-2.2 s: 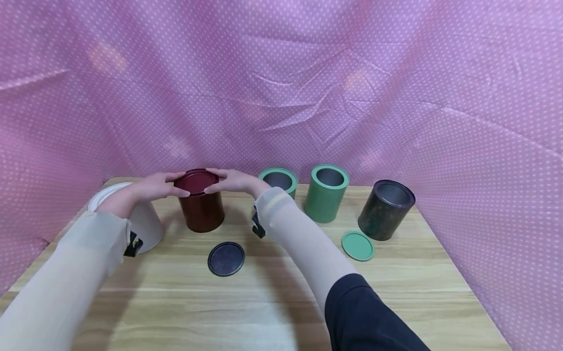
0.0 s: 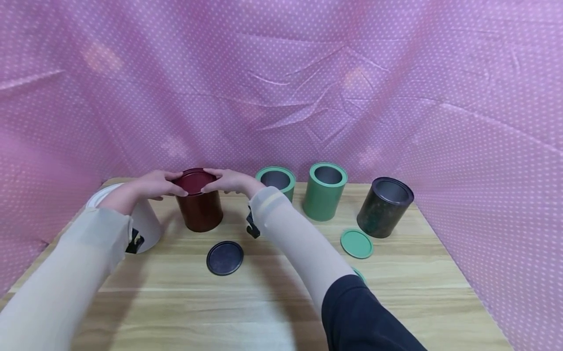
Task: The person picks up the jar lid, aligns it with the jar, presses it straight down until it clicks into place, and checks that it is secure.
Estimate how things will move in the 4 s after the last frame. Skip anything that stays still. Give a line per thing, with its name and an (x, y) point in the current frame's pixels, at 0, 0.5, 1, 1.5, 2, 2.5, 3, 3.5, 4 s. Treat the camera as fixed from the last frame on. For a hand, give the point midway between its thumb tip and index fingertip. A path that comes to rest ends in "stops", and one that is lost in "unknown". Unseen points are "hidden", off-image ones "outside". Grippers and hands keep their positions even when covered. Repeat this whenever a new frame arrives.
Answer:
left hand: (182, 183) (182, 187) (183, 187) (193, 181) (209, 182) (241, 199) (288, 231) (319, 252) (334, 263)
right hand: (198, 179) (199, 183) (203, 183) (216, 181) (240, 192) (282, 215) (322, 237) (345, 255) (352, 272)

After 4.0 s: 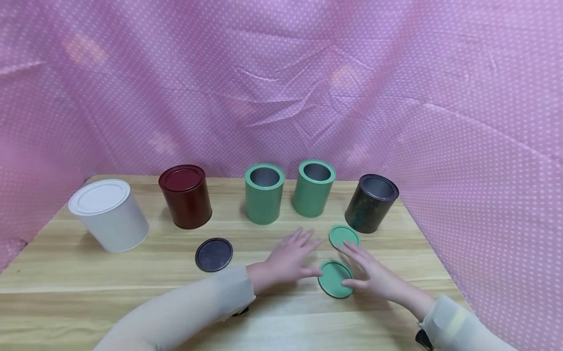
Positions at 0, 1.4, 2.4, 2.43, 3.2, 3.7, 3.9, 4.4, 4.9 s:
green round lid: (335, 279) (335, 279) hidden hidden (337, 281) (349, 286) (350, 284) (348, 279) (342, 268)
left hand: (318, 255) (323, 273) unknown
right hand: (335, 263) (338, 274) unknown

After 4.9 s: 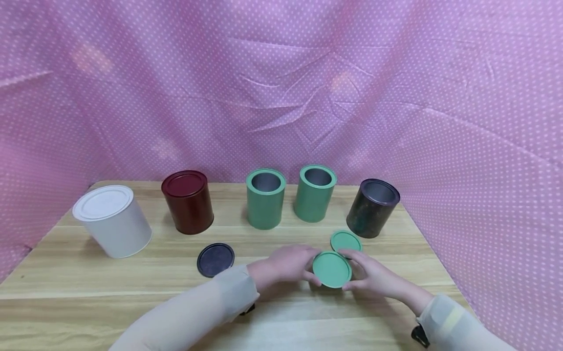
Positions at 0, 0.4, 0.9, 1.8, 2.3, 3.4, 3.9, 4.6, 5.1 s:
green round lid: (332, 269) (325, 259) (317, 245) (298, 215) (286, 202) (266, 176) (265, 173) (265, 177) (265, 179)
left hand: (319, 269) (314, 258) (307, 242) (284, 212) (272, 201) (253, 174) (253, 172) (253, 175) (253, 177)
right hand: (335, 268) (329, 258) (322, 244) (302, 214) (291, 201) (270, 174) (269, 171) (268, 175) (268, 177)

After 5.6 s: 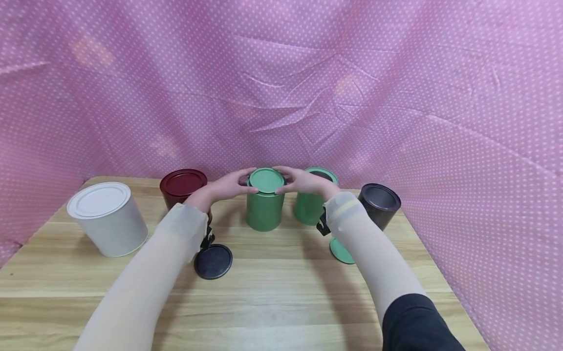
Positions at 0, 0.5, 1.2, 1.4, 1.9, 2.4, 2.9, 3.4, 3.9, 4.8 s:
left hand: (254, 178) (254, 179) (254, 177) (254, 177) (254, 179) (254, 181) (252, 178) (252, 175) (253, 175) (265, 171)

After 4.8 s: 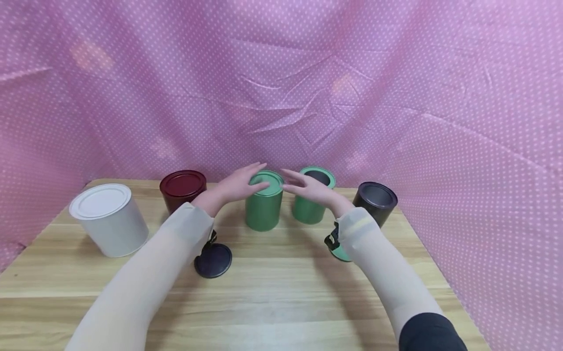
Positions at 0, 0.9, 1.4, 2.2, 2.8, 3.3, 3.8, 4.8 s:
left hand: (264, 173) (294, 184) unknown
right hand: (278, 177) (314, 197) (333, 215) (348, 239) (353, 245) (352, 247) (352, 251) (354, 252)

